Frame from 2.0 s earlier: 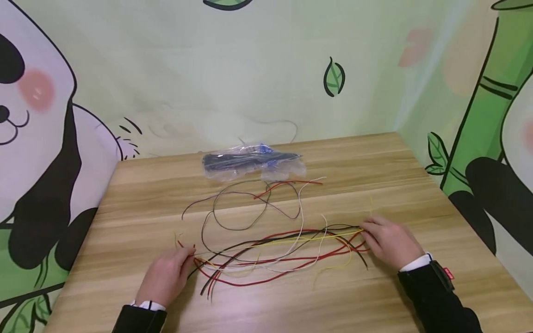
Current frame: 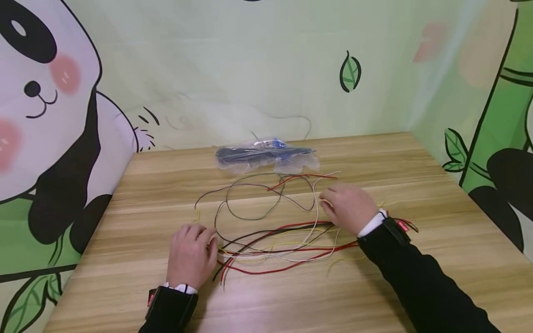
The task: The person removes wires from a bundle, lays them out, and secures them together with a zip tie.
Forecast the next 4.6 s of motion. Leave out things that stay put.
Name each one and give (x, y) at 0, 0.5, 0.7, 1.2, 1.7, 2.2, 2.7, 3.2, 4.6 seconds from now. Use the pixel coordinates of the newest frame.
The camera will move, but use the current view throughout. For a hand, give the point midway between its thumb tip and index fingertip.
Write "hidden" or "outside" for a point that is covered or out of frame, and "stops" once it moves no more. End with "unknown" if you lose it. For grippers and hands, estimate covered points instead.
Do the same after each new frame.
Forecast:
thin green wire: (253, 219) (253, 219) (253, 219) (252, 213) (248, 207) (269, 218) (281, 215) (287, 214) (293, 230)
left hand: (217, 229) (215, 230) (216, 231) (217, 231) (237, 202) (246, 216) (243, 219) (239, 220) (217, 236)
right hand: (314, 199) (266, 205) (265, 207) (264, 207) (255, 204) (285, 210) (314, 204) (329, 199) (363, 214)

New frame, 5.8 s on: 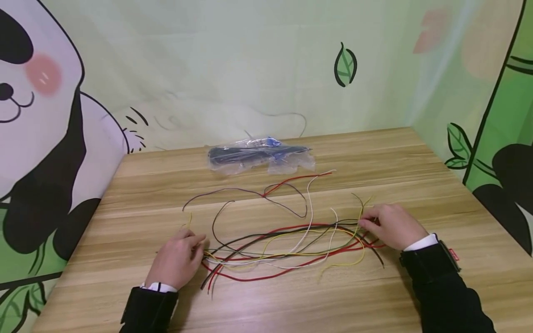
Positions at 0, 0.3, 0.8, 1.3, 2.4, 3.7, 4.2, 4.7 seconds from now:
thin purple wire: (266, 198) (266, 198) (266, 198) (266, 199) (234, 224) (257, 215) (278, 212) (291, 216)
left hand: (207, 235) (210, 233) (212, 233) (214, 233) (225, 230) stops
right hand: (349, 219) (344, 213) (301, 211) (286, 212) (237, 223) (286, 206) (334, 200) (364, 204)

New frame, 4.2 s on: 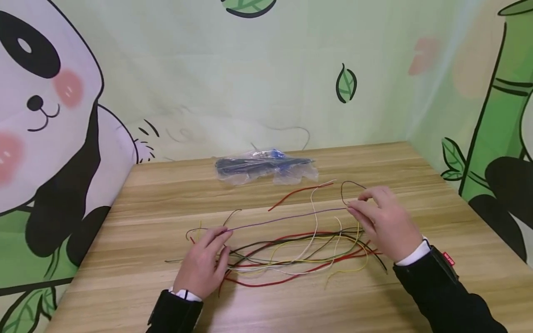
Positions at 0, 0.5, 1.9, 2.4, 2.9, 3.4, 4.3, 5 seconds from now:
thin purple wire: (285, 218) (297, 222) (290, 232) (284, 226) stops
short red wire: (299, 190) (299, 190) (299, 190) (299, 190) (299, 190) (299, 190) (292, 194) (281, 211)
left hand: (231, 233) (232, 234) (220, 241) (226, 239) (227, 238) (226, 238) (226, 238) (233, 240)
right hand: (339, 205) (367, 210) (368, 222) (363, 215) (315, 193) (297, 188) (287, 191) (281, 204)

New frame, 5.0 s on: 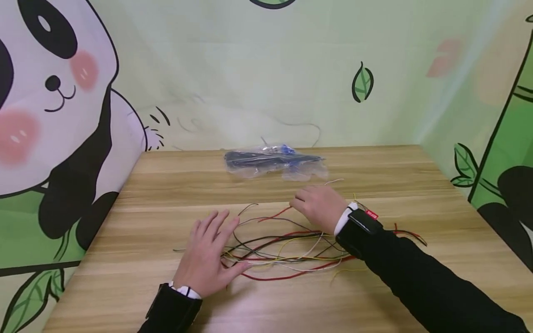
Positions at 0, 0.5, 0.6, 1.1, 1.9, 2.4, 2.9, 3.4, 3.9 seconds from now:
short red wire: (292, 207) (292, 237) (289, 238) (290, 242) (307, 243) stops
left hand: (245, 234) (238, 239) (239, 239) (238, 240) (239, 240) (239, 241) (238, 240) (236, 239) (234, 238)
right hand: (292, 201) (293, 230) (291, 232) (292, 233) (319, 190) (332, 161) (318, 159) (316, 162) (317, 171)

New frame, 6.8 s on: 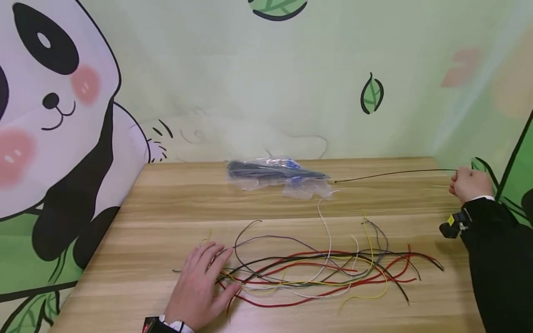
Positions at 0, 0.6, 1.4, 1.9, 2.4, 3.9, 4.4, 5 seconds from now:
black zip tie: (396, 172) (400, 161) (289, 191) (293, 207) (285, 196) (250, 184) (264, 186) (284, 204)
left hand: (236, 259) (234, 254) (283, 213) (295, 208) (289, 211) (269, 196) (270, 190) (286, 197)
right hand: (436, 173) (450, 175) (348, 170) (307, 221) (281, 255) (293, 229) (298, 225) (299, 226)

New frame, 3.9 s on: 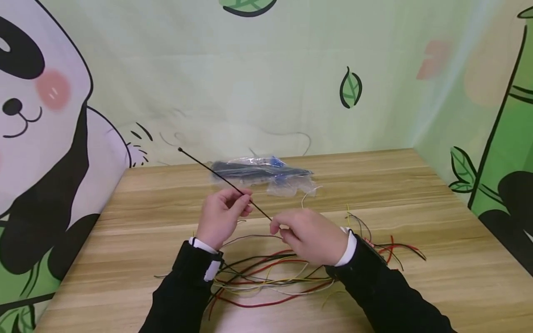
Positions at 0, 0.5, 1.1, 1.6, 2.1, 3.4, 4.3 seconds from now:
black zip tie: (228, 183) (245, 185) (266, 202) (275, 208) (283, 214) (287, 227) (285, 231)
left hand: (250, 194) (251, 188) (268, 195) (276, 199) (285, 207) (288, 216) (286, 213)
right hand: (272, 226) (278, 222) (279, 223) (278, 228) (288, 214) (288, 205) (292, 270)

